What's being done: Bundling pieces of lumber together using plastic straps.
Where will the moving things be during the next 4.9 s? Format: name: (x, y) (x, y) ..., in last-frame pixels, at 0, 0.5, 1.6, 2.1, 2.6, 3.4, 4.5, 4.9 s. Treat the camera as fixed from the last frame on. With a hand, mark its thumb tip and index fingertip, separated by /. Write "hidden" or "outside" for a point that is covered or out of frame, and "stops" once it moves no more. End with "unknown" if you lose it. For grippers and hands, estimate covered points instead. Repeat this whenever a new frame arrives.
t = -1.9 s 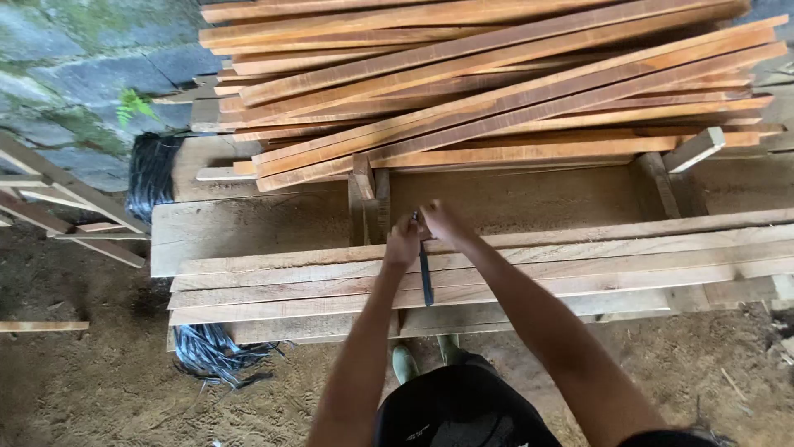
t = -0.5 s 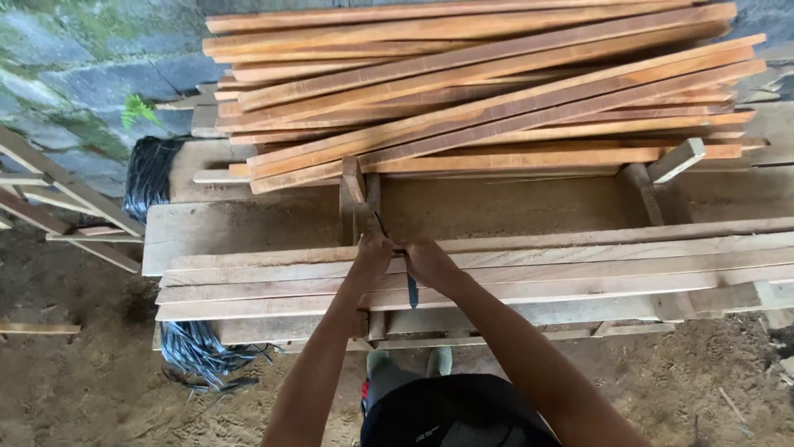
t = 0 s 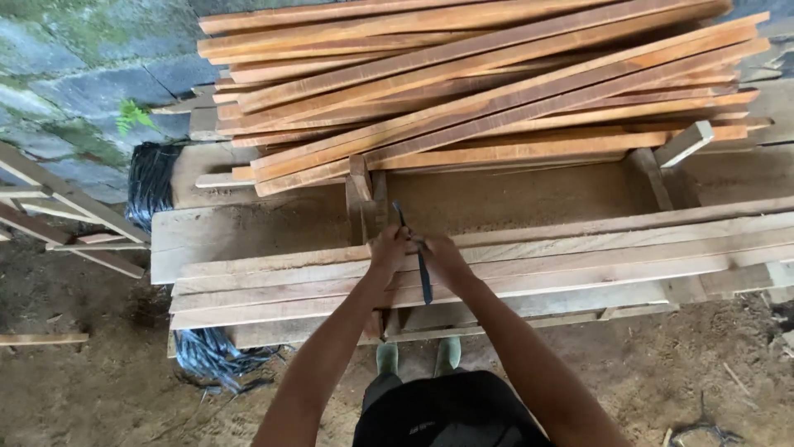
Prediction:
left hand: (410, 229)/(407, 235) (409, 229)/(411, 236) (412, 241)/(414, 237) (419, 238)/(409, 237) (416, 241)/(409, 241) (408, 251)/(397, 233) (415, 241)/(393, 232) (408, 245)/(392, 236)
right hand: (420, 245)/(413, 245) (435, 233)/(433, 242) (392, 206)/(397, 202) (414, 244)/(415, 235) (411, 246)/(412, 239) (415, 245)/(413, 239) (415, 240)/(423, 244) (417, 244)/(424, 247)

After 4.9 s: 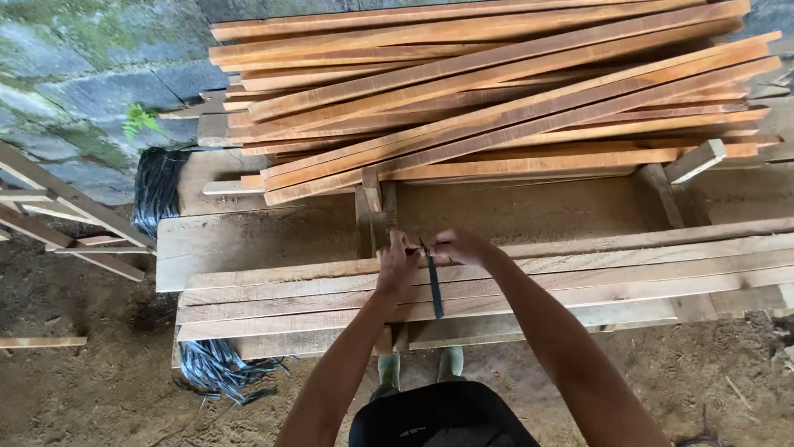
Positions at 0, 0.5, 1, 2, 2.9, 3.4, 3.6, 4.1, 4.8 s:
left hand: (422, 254)/(407, 245) (422, 257)/(424, 253) (423, 255)/(421, 250) (431, 260)/(422, 266) (435, 257)/(429, 264) (432, 259)/(428, 261) (436, 257)/(428, 260) (439, 252)/(430, 253) (436, 251)/(430, 252)
right hand: (431, 254)/(438, 257) (428, 252)/(430, 251) (432, 248)/(431, 242) (428, 230)/(430, 230) (426, 224)/(422, 225) (434, 245)/(423, 228) (430, 237)/(428, 230) (425, 235)/(426, 232) (421, 218)/(419, 231)

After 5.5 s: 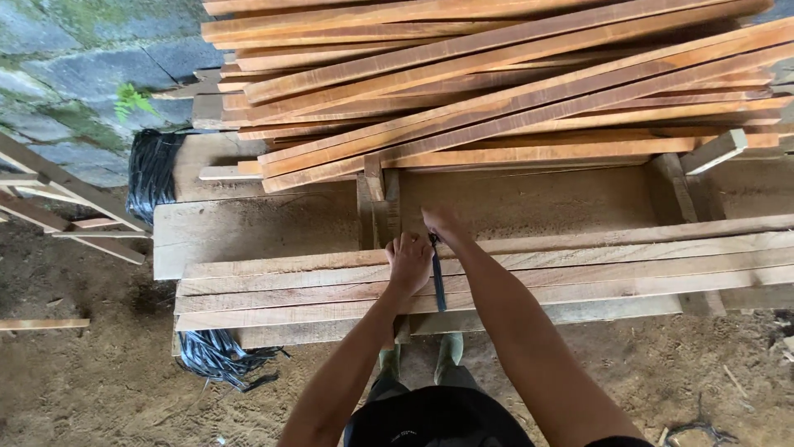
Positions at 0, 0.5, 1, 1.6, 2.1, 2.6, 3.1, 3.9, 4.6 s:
black plastic strap: (437, 272) (440, 288) stops
left hand: (432, 248)/(429, 253) (411, 245)/(414, 239) (370, 243)/(360, 258) (360, 252)/(353, 253) (356, 285)/(340, 252) (355, 278)/(340, 250) (355, 231)/(339, 231) (340, 234)/(324, 246) (332, 233)/(325, 245)
right hand: (424, 212)/(430, 225) (444, 215)/(454, 231) (445, 230)/(456, 256) (440, 245)/(459, 265) (443, 257)/(458, 243) (439, 252)/(458, 245) (441, 219)/(463, 233) (432, 231)/(451, 232) (441, 222)/(457, 237)

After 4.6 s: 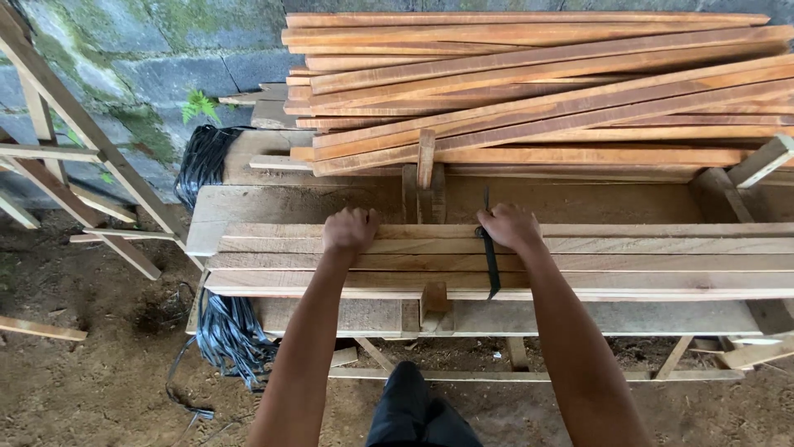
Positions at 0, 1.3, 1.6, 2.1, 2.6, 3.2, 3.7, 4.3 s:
black plastic strap: hidden hidden hidden hidden (227, 304) (199, 278) (289, 288) (447, 247)
left hand: (372, 217)/(360, 234) (386, 281)/(362, 236) (385, 282)/(362, 239) (354, 283)/(366, 268) (219, 275)/(222, 287) (194, 244)/(203, 250) (298, 281)/(295, 274) (481, 260)/(484, 265)
right hand: (483, 213)/(497, 233) (477, 252)/(488, 222) (479, 249)/(495, 226) (353, 289)/(391, 249) (351, 279)/(377, 238) (347, 278)/(374, 233) (329, 237)/(325, 257) (494, 259)/(486, 265)

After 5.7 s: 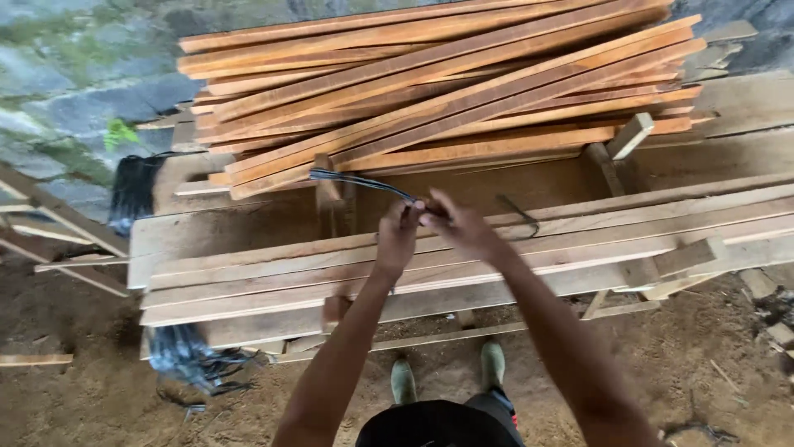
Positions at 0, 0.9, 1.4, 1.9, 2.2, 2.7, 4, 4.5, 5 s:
bundle of pale lumber strips: (478, 248) (478, 248) (478, 248) (478, 248) (478, 248) (480, 239) (485, 239) (489, 235) (492, 236)
black plastic strap: (407, 197) (528, 171) (530, 176) (529, 172) (537, 167) (567, 173) (563, 176) stops
left hand: (419, 202)/(421, 205) (465, 164)/(470, 167) (474, 161)/(476, 163) (467, 171)/(471, 171) (474, 174)/(471, 178) (503, 224)/(486, 206) (498, 213)/(489, 208) (497, 212)/(488, 209) (488, 216)/(478, 212)
right hand: (427, 228)/(428, 190) (567, 173)/(565, 179) (566, 184)/(553, 167) (564, 176)/(559, 174) (569, 166)/(568, 163) (566, 174)/(568, 177) (570, 179)/(562, 177) stops

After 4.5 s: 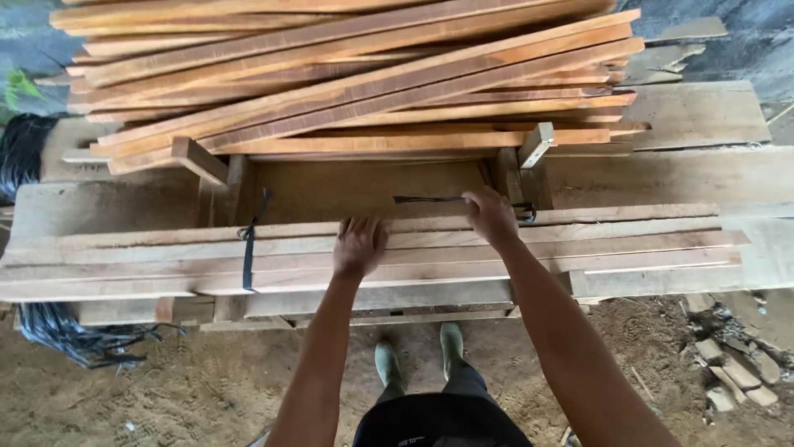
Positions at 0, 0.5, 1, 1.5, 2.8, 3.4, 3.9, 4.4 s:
black plastic strap: (466, 200) (466, 202) (466, 206) (517, 207) (467, 286) (491, 303) (514, 261) (475, 238)
left hand: (386, 230)/(379, 225) (380, 232)/(372, 226) (410, 269)/(407, 240) (411, 308)/(401, 302) (469, 309)/(467, 325) (493, 351)/(485, 362) (484, 291)/(493, 290) (482, 224)/(493, 216)
right hand: (474, 202)/(464, 199) (471, 206)/(462, 200) (468, 208)/(461, 207) (474, 218)/(466, 218) (479, 228)/(481, 231) (504, 277)/(499, 252) (506, 231)/(493, 229) (497, 198)/(494, 193)

